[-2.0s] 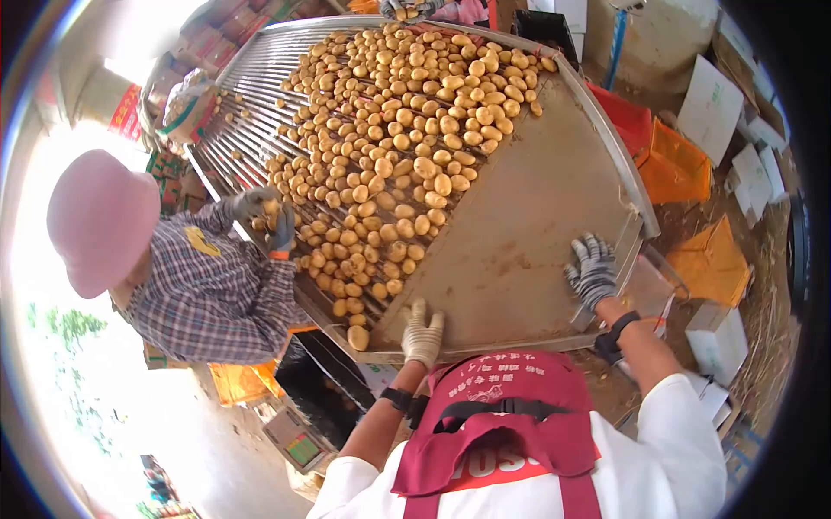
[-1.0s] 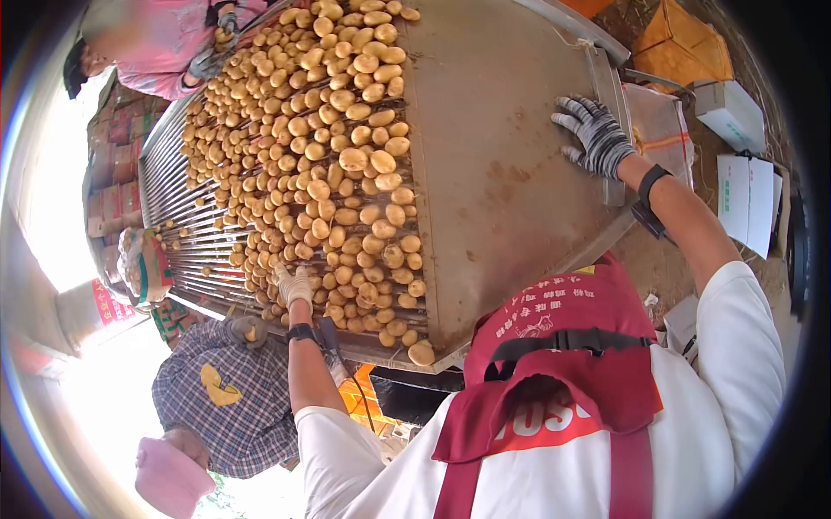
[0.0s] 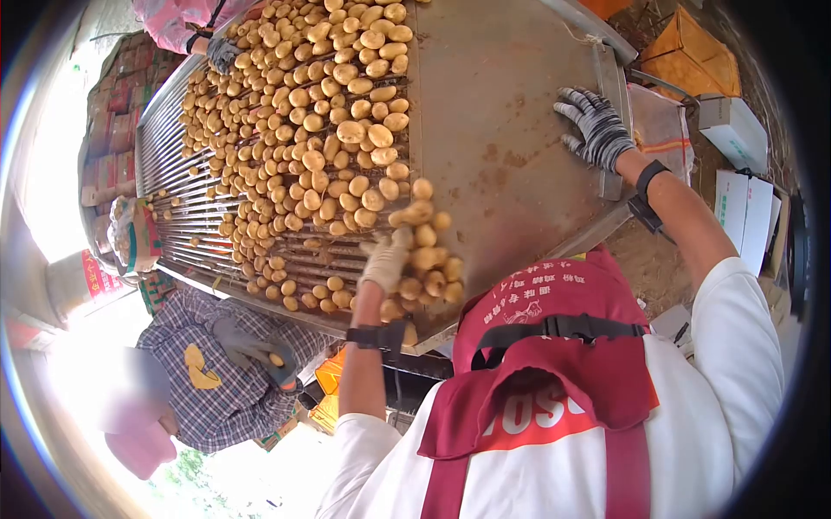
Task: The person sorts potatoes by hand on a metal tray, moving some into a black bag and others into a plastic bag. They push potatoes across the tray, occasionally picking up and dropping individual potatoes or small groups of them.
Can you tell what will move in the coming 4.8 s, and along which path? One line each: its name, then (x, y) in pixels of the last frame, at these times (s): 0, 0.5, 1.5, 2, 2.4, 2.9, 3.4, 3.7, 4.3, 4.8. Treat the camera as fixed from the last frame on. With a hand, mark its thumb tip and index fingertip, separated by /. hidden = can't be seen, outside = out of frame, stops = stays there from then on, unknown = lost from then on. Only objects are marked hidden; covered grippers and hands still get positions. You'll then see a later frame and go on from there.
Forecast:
bunch of yellow potatoes: (426, 253) (509, 201) (509, 201) (509, 201) (509, 201) (509, 201) (509, 201) (509, 201) (556, 164) (563, 173)
bunch of yellow potatoes: (325, 296) (325, 296) (379, 304) (418, 294) (424, 292) (457, 267) (510, 220) (510, 228) (525, 205) (504, 218)
left hand: (403, 232)/(387, 232) (355, 247)/(333, 225) (361, 272)/(328, 268) (353, 255)/(350, 241) (373, 283)/(351, 277) (438, 262)/(440, 256) (446, 282)/(425, 255) (491, 263)/(481, 236) (511, 212)/(512, 174) (289, 210)/(265, 217)

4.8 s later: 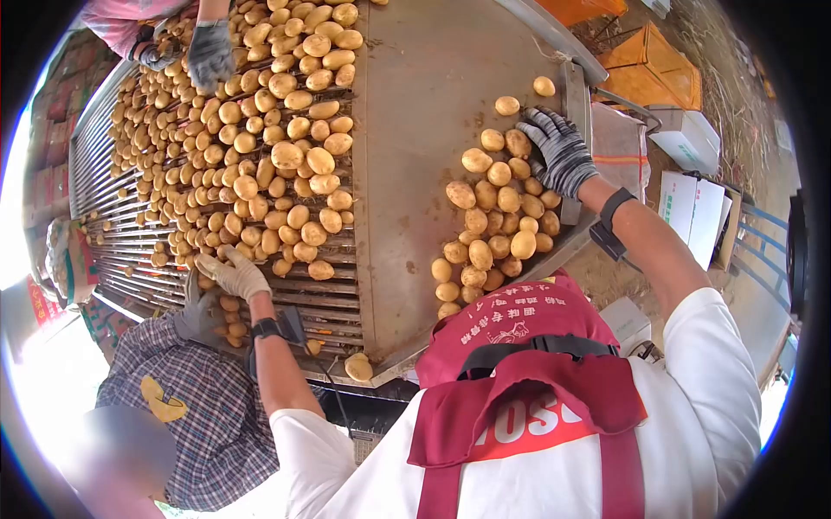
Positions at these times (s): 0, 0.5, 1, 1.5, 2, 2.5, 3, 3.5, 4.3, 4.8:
handful of yellow potatoes: (296, 234) (337, 218) (464, 182) stops
cluster of large yellow potatoes: (308, 156) (308, 156) (308, 156) (308, 156) (308, 156) (308, 156) (364, 142) (510, 108) stops
left hand: (224, 245)/(199, 253) (305, 189)/(276, 178) (331, 234)/(288, 212) (298, 228)/(269, 224) (310, 202)/(281, 183) (237, 176)/(210, 191) (358, 140)/(330, 115) (367, 176)/(339, 146) (331, 76)/(295, 62) (537, 197)/(532, 150)

